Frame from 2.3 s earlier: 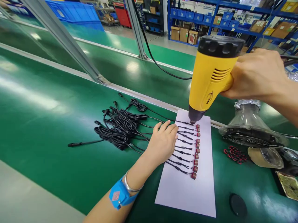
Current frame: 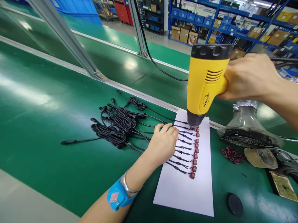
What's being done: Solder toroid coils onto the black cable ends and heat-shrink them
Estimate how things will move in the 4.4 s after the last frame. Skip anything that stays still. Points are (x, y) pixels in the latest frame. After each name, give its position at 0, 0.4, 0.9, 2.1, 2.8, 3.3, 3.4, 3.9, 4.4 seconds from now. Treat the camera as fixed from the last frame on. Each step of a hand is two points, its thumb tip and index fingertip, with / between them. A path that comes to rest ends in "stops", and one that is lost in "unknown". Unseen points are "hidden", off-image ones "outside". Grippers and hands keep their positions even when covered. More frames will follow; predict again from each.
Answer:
yellow heat gun: (207, 82) (204, 82) (207, 85) (209, 82) (206, 85) (207, 91) (207, 92) (201, 103) (204, 110)
left hand: (176, 136)/(179, 133) (175, 136)/(180, 134) (171, 139)/(179, 135) (167, 140)/(175, 140) (167, 141)/(173, 142) (167, 141)/(173, 142) (167, 141)/(173, 143) (167, 138)/(170, 144) (163, 142)/(166, 154)
right hand: (218, 91)/(226, 80) (217, 91)/(224, 81) (218, 93)/(226, 83) (216, 97)/(222, 86) (213, 97)/(220, 85) unknown

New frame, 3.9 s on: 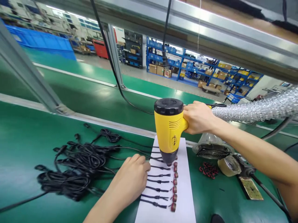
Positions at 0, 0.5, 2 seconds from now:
yellow heat gun: (169, 128) (172, 134) (177, 133)
left hand: (141, 169)/(146, 177) (137, 176)/(141, 190) (138, 179)/(138, 191)
right hand: (183, 126)/(183, 121) (185, 129)/(187, 125) (181, 133)/(187, 127)

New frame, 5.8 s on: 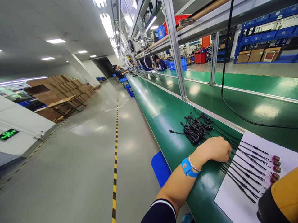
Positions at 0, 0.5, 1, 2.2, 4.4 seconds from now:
left hand: (225, 153)/(226, 158) (224, 153)/(224, 159) (226, 155)/(226, 162) (225, 152)/(226, 161) (237, 159)/(240, 163)

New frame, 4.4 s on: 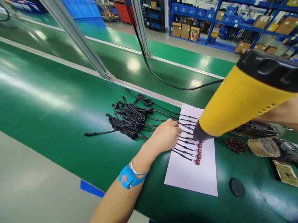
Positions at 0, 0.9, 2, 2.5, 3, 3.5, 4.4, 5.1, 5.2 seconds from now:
yellow heat gun: hidden (227, 92) (223, 80) (222, 79) (233, 86) (241, 127) (242, 79) (223, 80) (223, 79)
left hand: (177, 134)/(181, 135) (178, 134)/(187, 127) (178, 131)/(184, 125) (177, 128)/(181, 122) (174, 126)/(178, 120) (169, 122)/(174, 115) (188, 137)/(192, 128) (181, 131)/(182, 125) (180, 130)/(180, 124)

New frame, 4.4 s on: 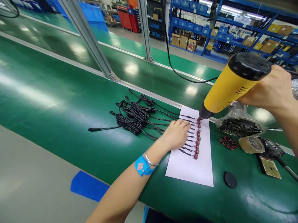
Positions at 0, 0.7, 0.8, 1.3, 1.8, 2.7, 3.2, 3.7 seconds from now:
yellow heat gun: (231, 85) (217, 86) (217, 84) (213, 85) (214, 85) (217, 94) (220, 100) hidden
left hand: (188, 134)/(191, 126) (182, 128)/(182, 123) (180, 127)/(180, 122) (178, 123)/(178, 120) (177, 123)/(177, 119) (175, 122)/(175, 117) (173, 120)/(174, 116) (172, 120)/(173, 115)
right hand: (231, 88)/(246, 83) (222, 89)/(229, 83) (221, 89)/(226, 82) (214, 89)/(224, 82) (217, 89)/(225, 83) unknown

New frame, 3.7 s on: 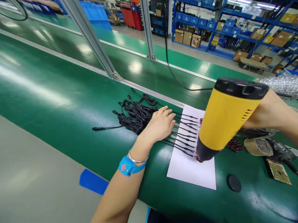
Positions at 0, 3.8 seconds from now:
bundle of black cables with toroid coils: (141, 116) (135, 123)
left hand: (174, 120)/(175, 115) (124, 126)/(132, 125)

